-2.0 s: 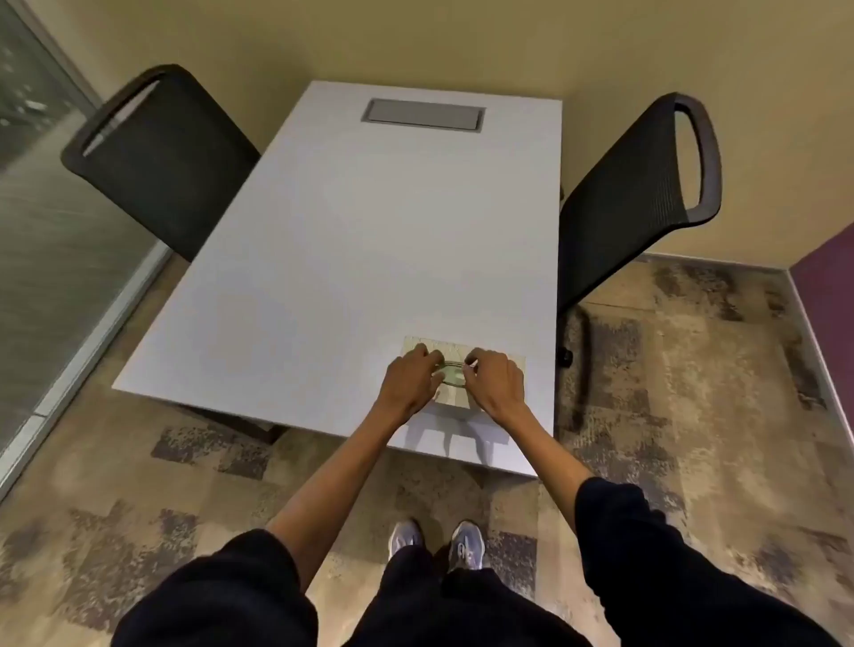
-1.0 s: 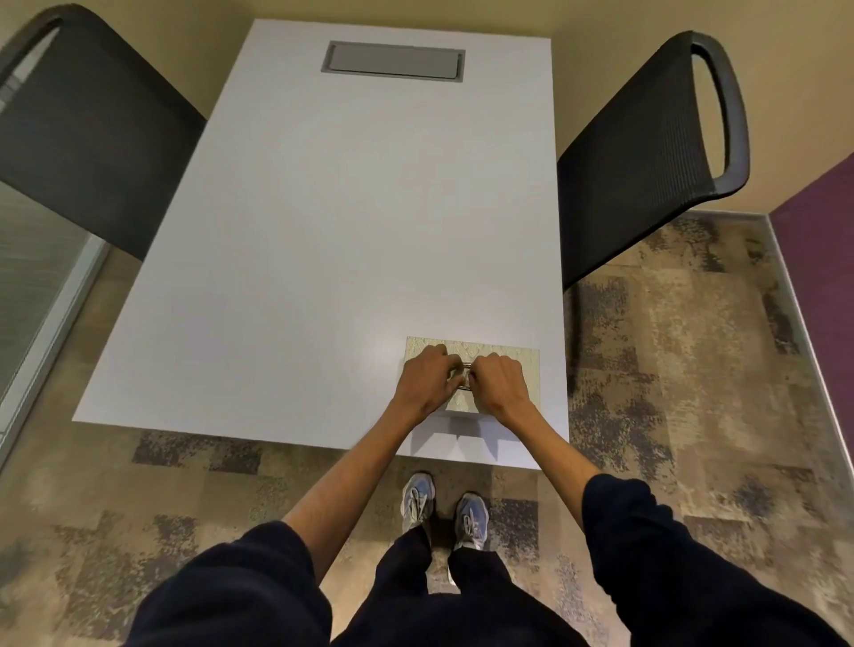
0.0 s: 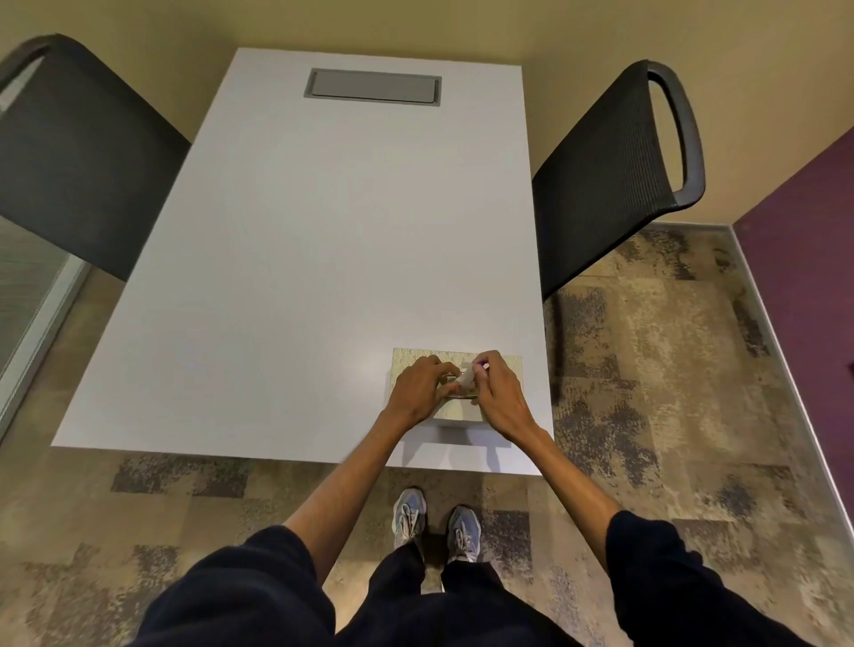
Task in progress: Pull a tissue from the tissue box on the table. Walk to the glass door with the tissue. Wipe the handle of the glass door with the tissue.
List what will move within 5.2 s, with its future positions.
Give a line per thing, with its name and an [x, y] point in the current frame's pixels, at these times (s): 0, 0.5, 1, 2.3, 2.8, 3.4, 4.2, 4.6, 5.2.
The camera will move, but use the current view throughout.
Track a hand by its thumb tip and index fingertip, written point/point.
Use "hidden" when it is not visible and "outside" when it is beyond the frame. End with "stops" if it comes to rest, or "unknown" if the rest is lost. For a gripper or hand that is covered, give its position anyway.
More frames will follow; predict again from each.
white tissue: [467, 378] [472, 366] [498, 342] outside outside outside hidden hidden hidden
left hand: [460, 380]/[457, 373] [450, 361]/[452, 366] [479, 330]/[491, 329] outside outside outside unknown
right hand: [479, 365]/[475, 367] [471, 367]/[482, 349] [514, 344]/[507, 337] outside outside outside unknown

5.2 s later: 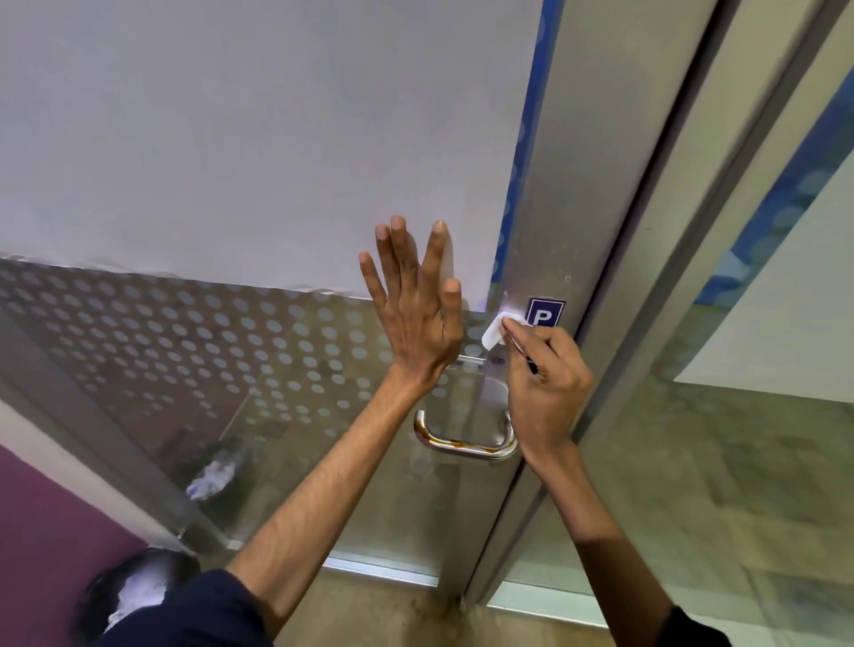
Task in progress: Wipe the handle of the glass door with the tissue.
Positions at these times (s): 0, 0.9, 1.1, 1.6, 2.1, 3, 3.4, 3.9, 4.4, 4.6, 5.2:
white tissue: [500, 330] [490, 374] [494, 372] [492, 344] [491, 370] [489, 351] [488, 367] [489, 372] [489, 377] [485, 357] [490, 371]
left hand: [443, 271]/[417, 217] [436, 271]/[395, 220] [438, 272]/[395, 220] [441, 271]/[386, 220] [441, 274]/[385, 223] [436, 270]/[389, 222] [434, 269]/[389, 221] [437, 272]/[400, 222] stops
right hand: [517, 337]/[515, 314] [515, 383]/[494, 362] [521, 386]/[499, 360] [504, 342]/[509, 331] [511, 375]/[496, 360] [510, 359]/[496, 339] [503, 374]/[487, 356] [499, 382]/[490, 363] [504, 385]/[492, 367] [496, 364]/[484, 346] [505, 389]/[489, 369]

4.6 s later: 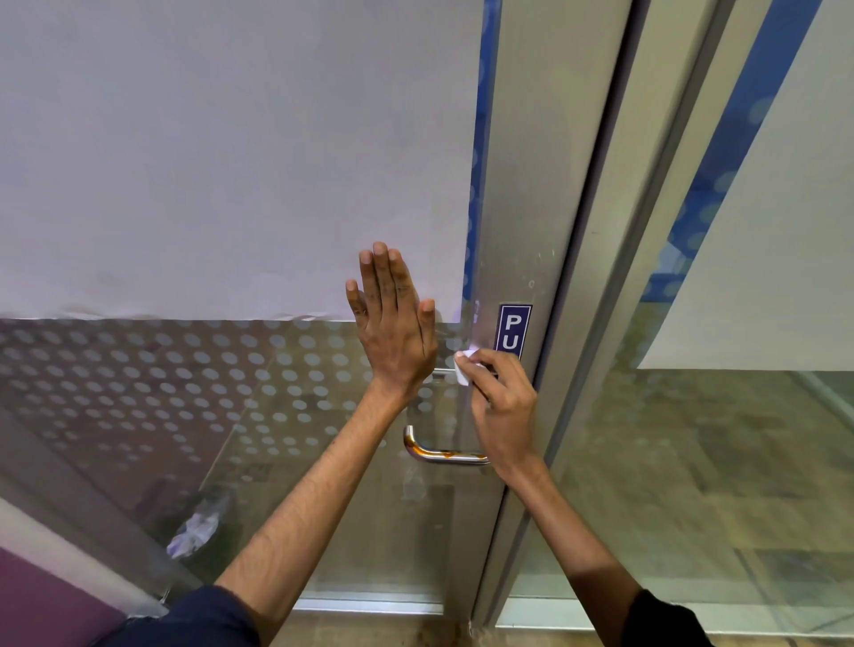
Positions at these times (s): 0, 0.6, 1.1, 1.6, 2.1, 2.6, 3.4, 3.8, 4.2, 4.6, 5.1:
white tissue: [464, 365] [471, 379] [512, 417] [497, 453] [450, 462] [411, 432] [417, 448] [463, 453] [492, 441] [472, 452] [407, 433]
left hand: [411, 290]/[372, 246] [412, 290]/[374, 246] [413, 291]/[376, 245] [416, 304]/[383, 254] stops
right hand: [476, 372]/[463, 355] [486, 395]/[469, 377] [525, 415]/[511, 396] [499, 447]/[488, 433] [450, 452]/[444, 443] [404, 420]/[411, 426] [412, 461]/[410, 450] [471, 467]/[462, 451] [500, 454]/[490, 437] [484, 468]/[474, 457] [407, 442]/[394, 429]

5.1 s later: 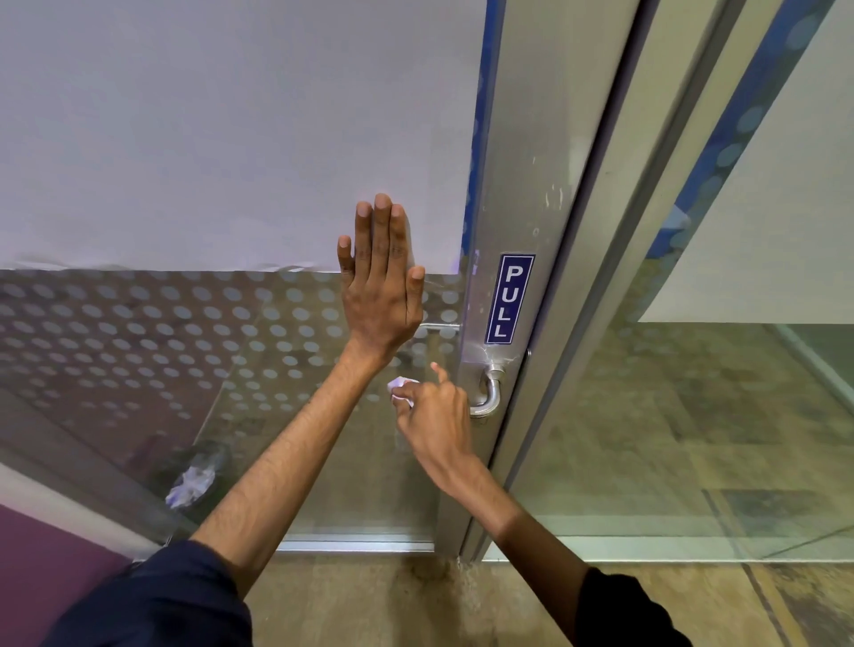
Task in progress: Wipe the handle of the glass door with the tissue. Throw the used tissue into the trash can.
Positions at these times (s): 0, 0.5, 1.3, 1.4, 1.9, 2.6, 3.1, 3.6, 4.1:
white tissue: [402, 388] [411, 403] [491, 392] [477, 404] [407, 393] [476, 408] [379, 440] [172, 544] outside
left hand: [407, 254]/[379, 198] [406, 254]/[378, 199] [406, 252]/[378, 197] [407, 252]/[377, 198] [405, 253]/[377, 196] [410, 270]/[379, 216] [358, 450]/[372, 435] [150, 565]/[159, 552] outside
right hand: [402, 397]/[388, 384] [420, 423]/[407, 421] [508, 418]/[482, 404] [485, 430]/[467, 416] [397, 384]/[402, 381] [494, 415]/[466, 394] [382, 451]/[376, 425] [187, 543]/[183, 527] [8, 606]/[11, 583]

